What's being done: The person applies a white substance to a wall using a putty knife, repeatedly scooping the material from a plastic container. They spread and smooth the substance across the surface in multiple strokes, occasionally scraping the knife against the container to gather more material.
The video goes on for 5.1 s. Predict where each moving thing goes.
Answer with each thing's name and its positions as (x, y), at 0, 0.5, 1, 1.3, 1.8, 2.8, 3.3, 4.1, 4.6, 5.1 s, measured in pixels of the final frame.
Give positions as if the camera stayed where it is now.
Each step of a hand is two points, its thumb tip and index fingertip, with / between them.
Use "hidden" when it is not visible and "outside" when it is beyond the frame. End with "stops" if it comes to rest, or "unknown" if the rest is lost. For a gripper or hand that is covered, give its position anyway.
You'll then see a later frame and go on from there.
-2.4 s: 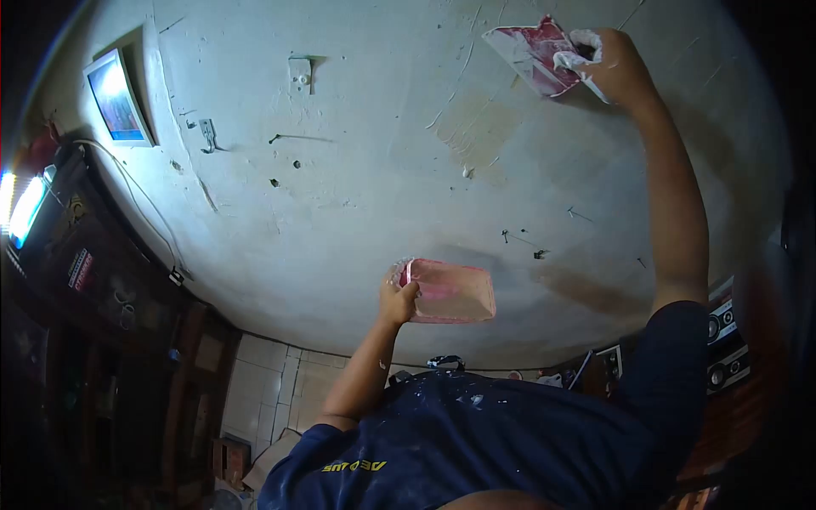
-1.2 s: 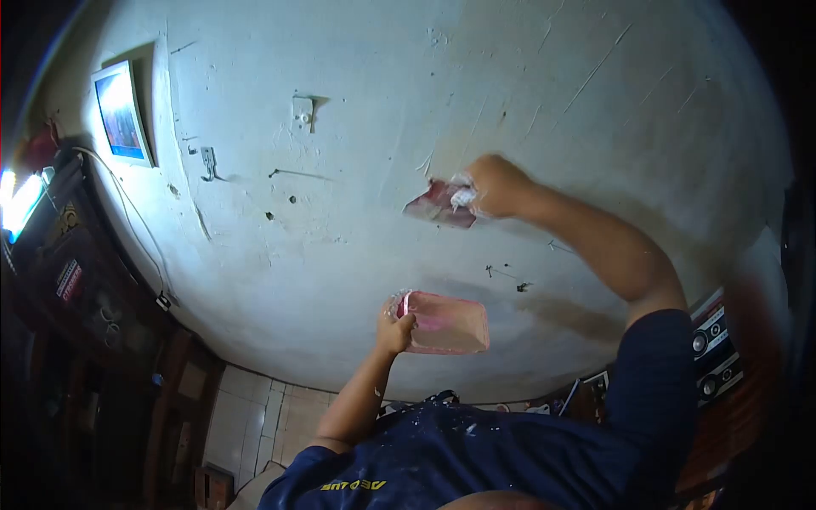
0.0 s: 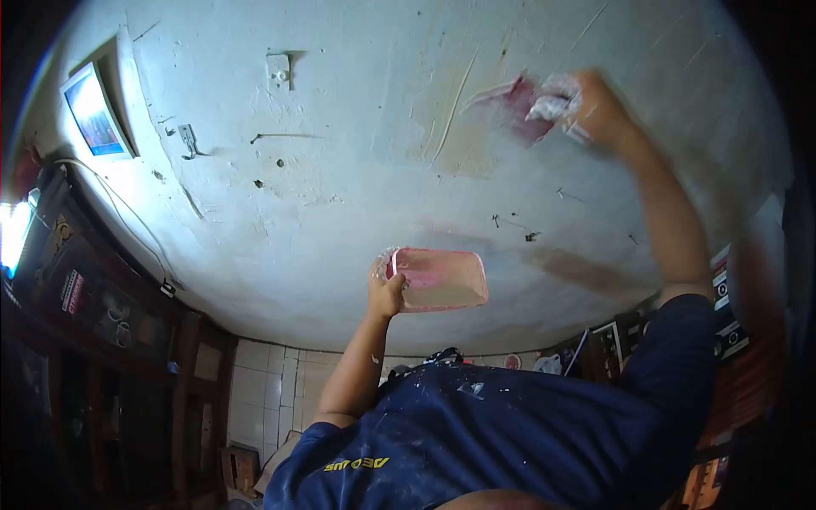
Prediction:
red plastic putty knife: (520, 106) (568, 63) (554, 86) (506, 180) (564, 57) (490, 251) (483, 262) (496, 250) (504, 249) (516, 250)
pink rectangular plastic container: (437, 279) (440, 276) (446, 278) (452, 276) (459, 263) (444, 262) (452, 277) (477, 268) (487, 268) (471, 266)
left hand: (400, 277)/(404, 255) (403, 273)/(408, 254) (410, 274)/(414, 254) (415, 272)/(420, 253) (418, 260)/(424, 237) (411, 260)/(416, 235) (418, 272)/(427, 251) (441, 262)/(450, 241) (457, 261)/(460, 241) (445, 264)/(433, 241)
right hand: (552, 113)/(544, 98) (593, 66)/(595, 53) (573, 101)/(572, 88) (535, 179)/(533, 168) (591, 97)/(598, 81) (512, 255)/(517, 252) (499, 259)/(502, 251) (519, 255)/(523, 241) (516, 253)/(514, 240) (532, 254)/(528, 247)

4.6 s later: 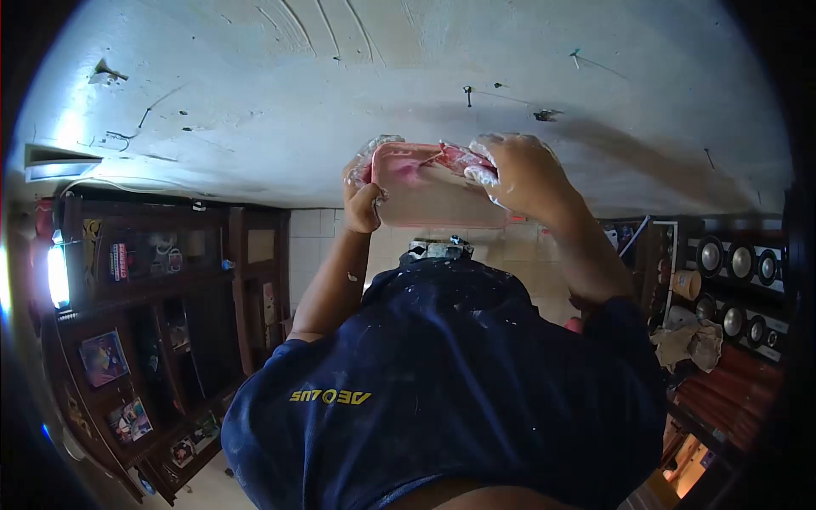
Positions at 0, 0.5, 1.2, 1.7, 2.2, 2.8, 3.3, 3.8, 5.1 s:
red plastic putty knife: (456, 162) (497, 154) (484, 152) (480, 168) (447, 199) (400, 244) (445, 172) (405, 211) (399, 194)
pink rectangular plastic container: (436, 186) (414, 182) (376, 183) (377, 189) (390, 190) (392, 191) (353, 175) (351, 186) (351, 190)
left hand: (377, 185)/(396, 145) (359, 191)/(360, 148) (324, 208)/(339, 188) (322, 210)/(339, 191) (340, 204)/(354, 186) (336, 194)/(350, 176) (307, 198)/(309, 179) (304, 201)/(313, 187) (314, 212)/(316, 194)
right hand: (479, 170)/(479, 145) (524, 164)/(520, 149) (519, 169)/(520, 147) (507, 180)/(505, 170) (477, 201)/(476, 187) (444, 258)/(419, 238) (471, 170)/(462, 172) (421, 206)/(421, 209) (439, 215)/(425, 196)

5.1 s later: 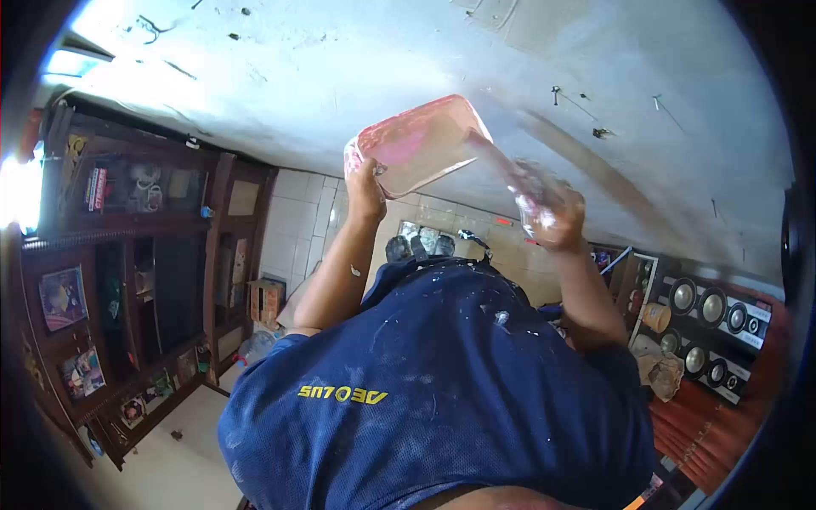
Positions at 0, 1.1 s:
red plastic putty knife: (497, 159) (471, 202)
right hand: (531, 190)/(526, 168) (492, 189)/(485, 191)

